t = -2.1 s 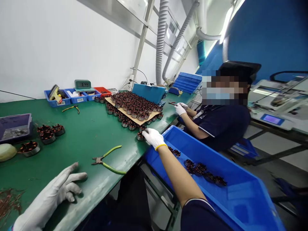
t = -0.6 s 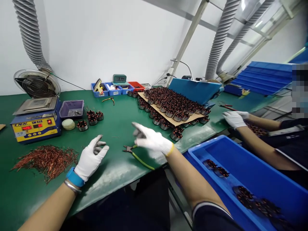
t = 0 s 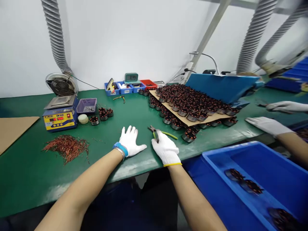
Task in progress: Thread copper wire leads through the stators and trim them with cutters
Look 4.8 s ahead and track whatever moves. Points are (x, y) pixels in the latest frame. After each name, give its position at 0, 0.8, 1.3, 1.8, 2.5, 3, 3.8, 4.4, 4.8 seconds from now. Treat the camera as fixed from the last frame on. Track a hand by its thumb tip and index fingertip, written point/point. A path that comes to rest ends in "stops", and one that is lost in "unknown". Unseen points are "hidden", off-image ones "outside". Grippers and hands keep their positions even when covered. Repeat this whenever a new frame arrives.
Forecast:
copper-wound stator: (94, 120) (94, 120) (94, 120) (94, 120) (94, 120) (94, 120) (95, 121) (119, 143) (120, 142)
pile of copper wire offcuts: (67, 147) (67, 147) (59, 146) (54, 147) (52, 149) (61, 156) (57, 152) stops
left hand: (146, 146)/(137, 130) (115, 158)/(104, 140) (98, 148)/(83, 138) (95, 136)/(77, 131) (97, 142)/(82, 136) (78, 140)/(64, 142) (98, 127)/(95, 119) (118, 152)/(109, 124) (122, 148)/(113, 124)
right hand: (155, 138)/(157, 131) (155, 138)/(157, 133) (154, 139)/(156, 134) (154, 138)/(156, 134) (154, 139)/(156, 134) (154, 138)/(156, 134) (153, 138)/(156, 134) (137, 140)/(139, 125) (120, 136)/(114, 125)

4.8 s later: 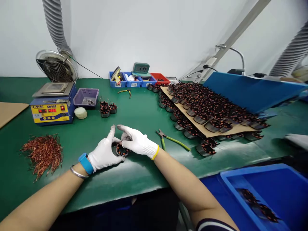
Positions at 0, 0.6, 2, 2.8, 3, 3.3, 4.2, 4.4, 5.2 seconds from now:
copper-wound stator: (122, 149) (116, 147) (117, 152) (111, 150) (111, 149) (110, 148) (113, 150) (114, 151) (109, 147)
left hand: (124, 157)/(115, 125) (123, 151)/(116, 145) (112, 155)/(121, 141) (112, 150)/(112, 130) (110, 146)/(111, 129) (109, 145)/(109, 130) (111, 150)/(114, 146) (113, 153)/(116, 143) (112, 150)/(113, 137)
right hand: (122, 143)/(117, 127) (127, 181)/(115, 155) (123, 156)/(121, 152) (123, 148)/(120, 144) (117, 155)/(121, 155) (117, 154)/(122, 157) (116, 157)/(121, 157) stops

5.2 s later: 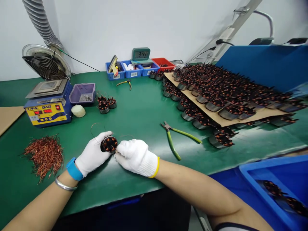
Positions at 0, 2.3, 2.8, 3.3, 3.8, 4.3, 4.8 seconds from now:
copper-wound stator: (109, 145) (112, 145) (109, 144) (112, 151) (111, 147) stops
right hand: (116, 153)/(122, 153) (116, 148)/(126, 155) (124, 141)/(130, 147) (120, 147)/(126, 149) (120, 145)/(126, 146) (123, 140)/(123, 141) (125, 149)/(118, 149)

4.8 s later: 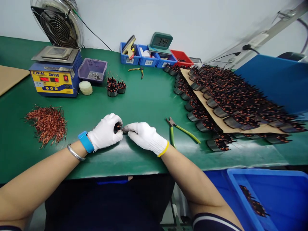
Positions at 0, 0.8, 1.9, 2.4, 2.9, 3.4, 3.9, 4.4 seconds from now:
copper-wound stator: (118, 128) (118, 130) (117, 128) (119, 122) (121, 132) (121, 124) (122, 138) (118, 134)
left hand: (120, 131)/(121, 127) (124, 135)/(122, 128) (120, 127)/(116, 114) (121, 139)/(121, 122) (100, 117)/(105, 113) (121, 147)/(126, 119) (109, 128)/(104, 122) (125, 135)/(123, 133)
right hand: (130, 132)/(122, 132) (132, 136)/(124, 137) (123, 128)/(125, 128) (128, 125)/(130, 127) (132, 129)/(134, 132) (129, 130)/(131, 131) (131, 134)/(133, 136) (129, 133)/(130, 135)

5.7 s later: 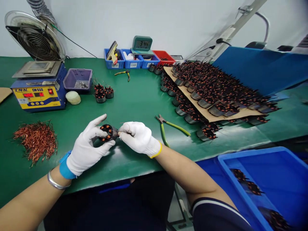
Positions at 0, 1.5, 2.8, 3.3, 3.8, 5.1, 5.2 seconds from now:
copper-wound stator: (107, 133) (111, 146) (106, 136) (105, 135) (106, 141) (109, 144) (108, 144)
left hand: (113, 143)/(106, 138) (113, 144)/(119, 146) (106, 148)/(112, 136) (114, 137)/(102, 119) (111, 145)/(106, 116) (106, 128)/(107, 128) (107, 127)/(105, 125)
right hand: (120, 132)/(119, 135) (123, 136)/(119, 141) (121, 138)/(120, 136) (119, 137)/(112, 120) (118, 136)/(109, 121) (122, 141)/(115, 125) (124, 138)/(117, 125)

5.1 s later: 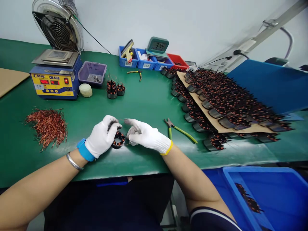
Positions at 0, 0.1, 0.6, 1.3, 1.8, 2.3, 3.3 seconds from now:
copper-wound stator: (117, 140) (117, 139) (121, 140) (110, 124) (114, 126) (118, 130) (124, 139)
left hand: (118, 124)/(118, 124) (119, 123)/(116, 120) (127, 150)/(123, 137) (119, 128)/(110, 117) (125, 131)/(114, 120) (128, 138)/(119, 124) (129, 151)/(116, 151)
right hand: (131, 139)/(124, 122) (133, 136)/(126, 122) (130, 124)/(126, 114) (131, 135)/(128, 122) (129, 130)/(126, 119) (130, 131)/(127, 131) (130, 134)/(131, 138)

